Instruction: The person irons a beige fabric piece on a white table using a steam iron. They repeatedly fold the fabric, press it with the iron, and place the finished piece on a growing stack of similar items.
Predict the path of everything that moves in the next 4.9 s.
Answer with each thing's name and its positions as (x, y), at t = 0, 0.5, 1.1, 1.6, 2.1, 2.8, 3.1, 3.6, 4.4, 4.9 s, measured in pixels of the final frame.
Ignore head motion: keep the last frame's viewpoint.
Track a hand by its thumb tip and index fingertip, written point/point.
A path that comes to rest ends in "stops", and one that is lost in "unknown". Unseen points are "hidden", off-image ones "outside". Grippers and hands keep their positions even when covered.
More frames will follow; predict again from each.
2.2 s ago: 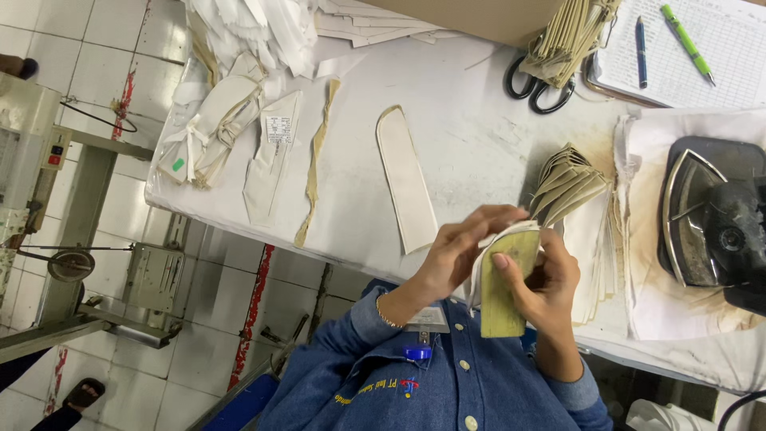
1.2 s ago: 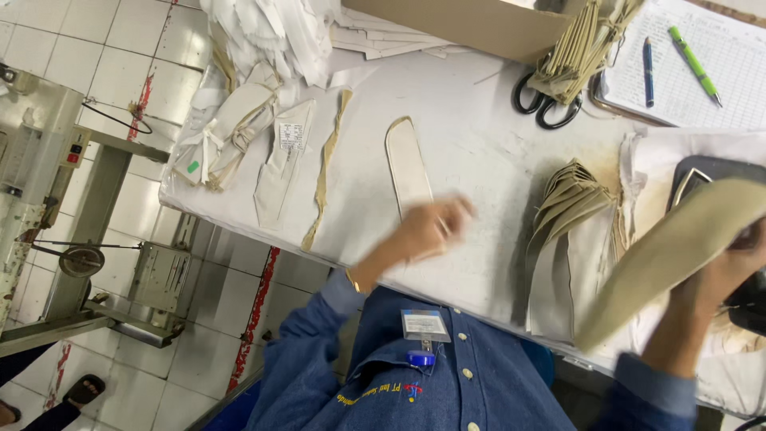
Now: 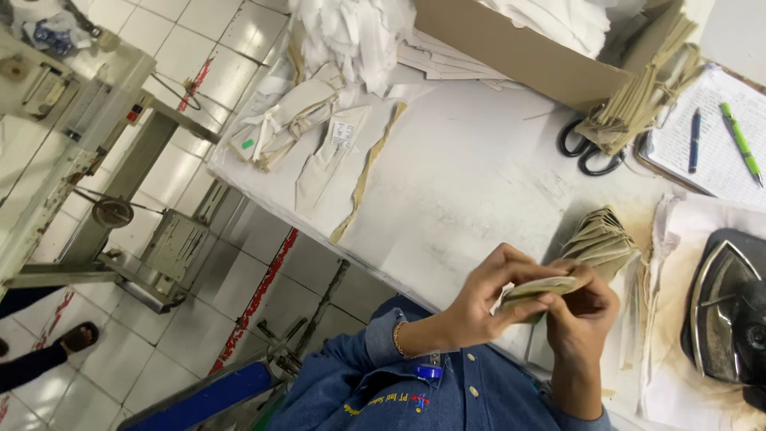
yellow-green curved template: (541, 289) (491, 285) (519, 310) (520, 321) (560, 320) (612, 318) (612, 326) (337, 171) (300, 176) (300, 176)
beige fabric piece with white lining: (534, 300) (482, 316) (486, 306) (497, 257) (717, 352) (598, 309) hidden hidden hidden hidden
stack of beige and white fabric pieces: (595, 263) (595, 263) (595, 263) (595, 263) (595, 263) (595, 263) (595, 263) (595, 263) (587, 288) (591, 175)
left hand: (542, 312)/(551, 277) (499, 270)/(507, 251) (504, 268)/(530, 254) (518, 291)/(519, 288) (534, 362)/(548, 363) (512, 323)/(518, 321) (530, 328)/(536, 301) (329, 181)/(326, 157) (392, 209)/(390, 198) (361, 229)/(352, 214)
right hand: (548, 301)/(563, 303) (526, 296)/(530, 281) (532, 276)/(542, 281) (526, 263)/(536, 253) outside (637, 272)/(641, 280) (629, 296)/(623, 295) (653, 285)/(683, 260) (587, 284)/(625, 263) (576, 162)/(576, 144)

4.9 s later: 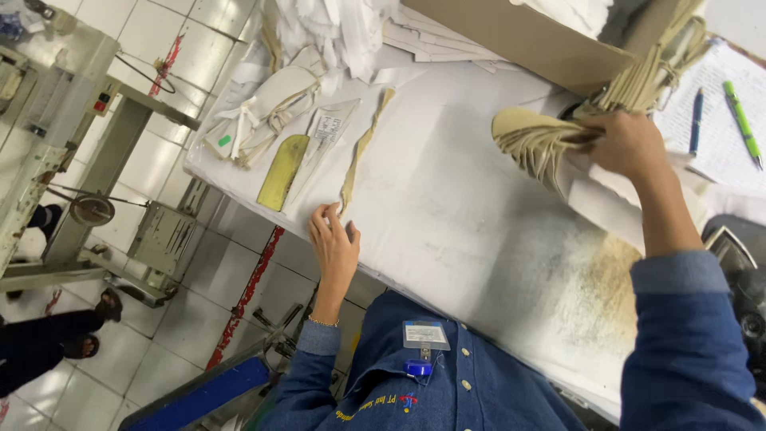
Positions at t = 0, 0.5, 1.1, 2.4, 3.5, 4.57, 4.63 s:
beige fabric piece with white lining: hidden hidden (528, 270) (495, 258) (481, 255) stops
stack of beige and white fabric pieces: (589, 168) (578, 153) stops
black steam iron: (740, 269) (740, 269) (740, 269) (732, 334) (556, 306) (503, 252) (516, 260)
left hand: (350, 227)/(340, 213) (326, 228)/(325, 222) (495, 274)/(512, 279) (476, 295)/(507, 254) (413, 218)/(412, 199) (389, 209)/(385, 199) (397, 211)/(393, 201)
right hand: (574, 153)/(573, 133) (573, 183)/(580, 169) (544, 275)/(538, 263) (713, 324)/(744, 313) (548, 324)/(553, 280) (494, 261)/(489, 218) (506, 277)/(498, 232)

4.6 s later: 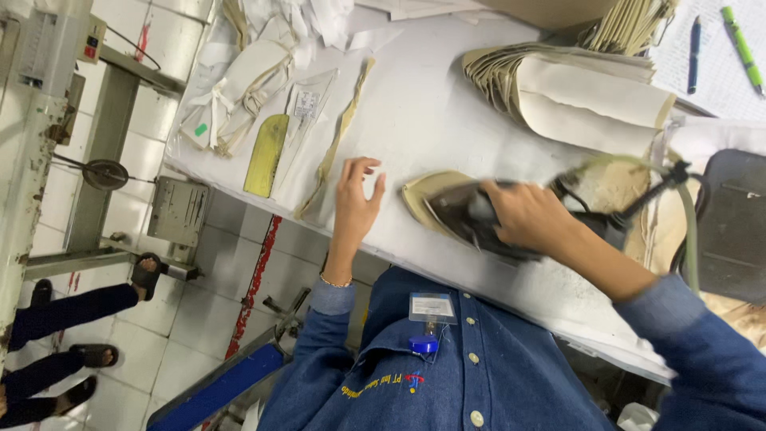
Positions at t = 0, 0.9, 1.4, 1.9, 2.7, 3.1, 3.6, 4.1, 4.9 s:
beige fabric piece with white lining: (445, 208) (457, 228) (549, 254) (539, 250) (469, 230) (485, 225) (478, 223) (469, 222) (478, 228)
black steam iron: (509, 218) (736, 241) (736, 241) (736, 241) (736, 241) (736, 241) (736, 241) (687, 262) (463, 197)
left hand: (384, 183)/(379, 173) (424, 184)/(411, 178) (462, 202)/(463, 194) (446, 224)/(441, 200) (428, 228)/(438, 203) (455, 244)/(469, 220) (499, 282)/(516, 253) (499, 279)/(514, 254) (364, 215)/(344, 191)

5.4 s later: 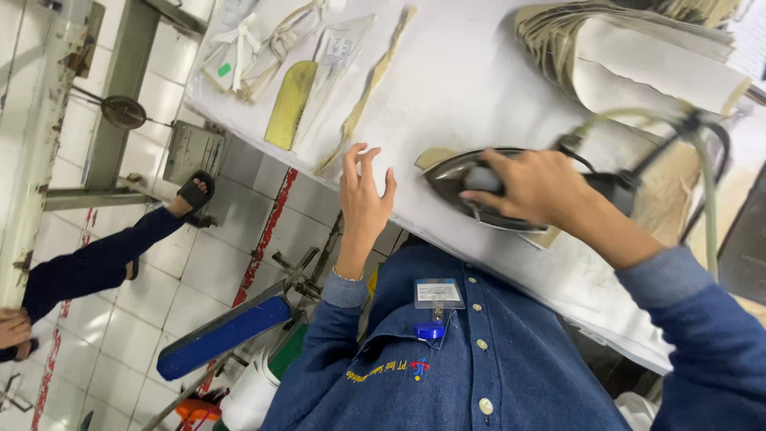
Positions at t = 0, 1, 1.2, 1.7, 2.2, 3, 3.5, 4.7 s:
beige fabric piece with white lining: (491, 198) (491, 198) (491, 198) (480, 192) (359, 119) stops
beige fabric piece with white lining: hidden hidden hidden hidden hidden (558, 190) (489, 197) (509, 200)
black steam iron: (509, 189) (694, 289) outside outside outside outside outside (529, 202)
left hand: (390, 175)/(379, 156) (451, 156)/(451, 146) (451, 160)/(449, 150) (431, 165)/(428, 164) (315, 102)/(281, 77) (531, 189)/(570, 194) (481, 212)/(518, 187) (442, 167)/(437, 146)
right hand: (471, 204)/(486, 165) (696, 259)/(707, 243) outside (532, 226)/(547, 206) (436, 133)/(455, 135) (555, 202)/(546, 196) outside (511, 214)/(495, 173)

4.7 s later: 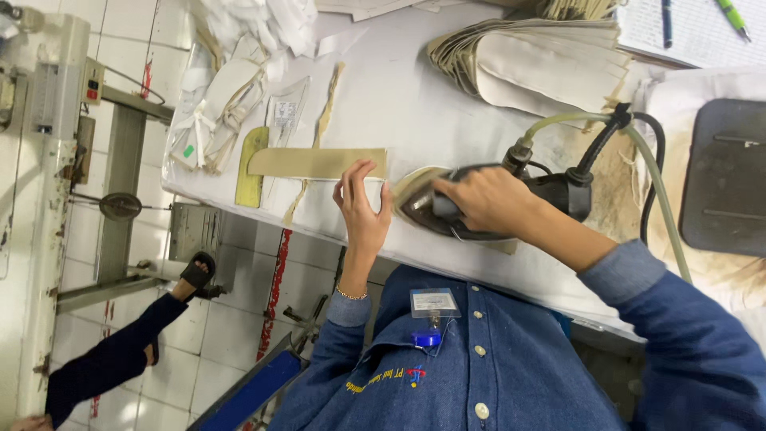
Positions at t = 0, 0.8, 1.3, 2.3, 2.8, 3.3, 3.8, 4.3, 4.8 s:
beige fabric piece with white lining: (449, 210) (449, 210) (468, 211) (511, 222) (462, 208) stops
black steam iron: (479, 204) (575, 265) outside (737, 197) (737, 197) (737, 197) (737, 197) (737, 197) (735, 216)
left hand: (388, 190)/(377, 173) (399, 200)/(390, 194) (422, 201)/(406, 200) (431, 212)/(412, 186) (411, 184)/(403, 170) (416, 210)/(427, 189) (445, 221)/(459, 199) (486, 245)/(507, 227) (500, 249)/(505, 226)
right hand: (463, 219)/(439, 185) (579, 265)/(574, 231) (759, 154)/outside (575, 236)/(610, 210) (521, 218)/(525, 204) (500, 250)/(494, 217) (513, 242)/(510, 220) (606, 224)/(596, 200) (720, 196)/(749, 186)

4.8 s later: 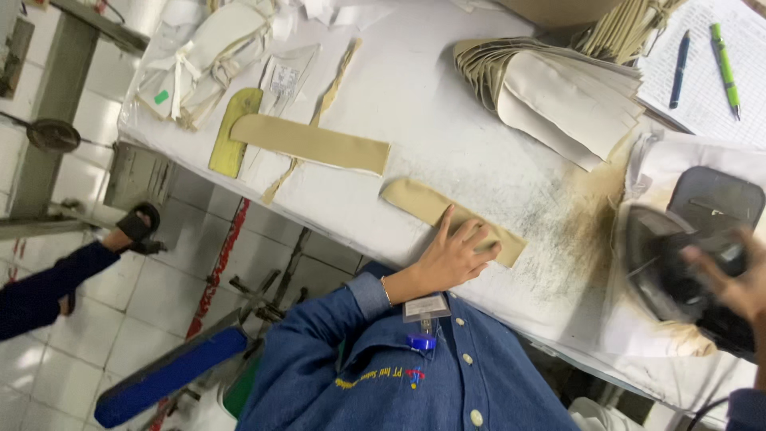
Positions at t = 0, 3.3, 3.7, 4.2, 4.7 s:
beige fabric piece with white lining: (454, 220) (452, 216) (330, 155) (313, 149) (321, 147)
left hand: (487, 269)/(498, 250) (395, 194)/(398, 192) (258, 140)/(246, 128) (247, 136)/(217, 118) (339, 164)/(320, 140)
right hand: (688, 257)/(712, 252) (505, 247)/(516, 218) (402, 170)/(402, 160) (386, 154)/(404, 151) (556, 102)/(549, 95)

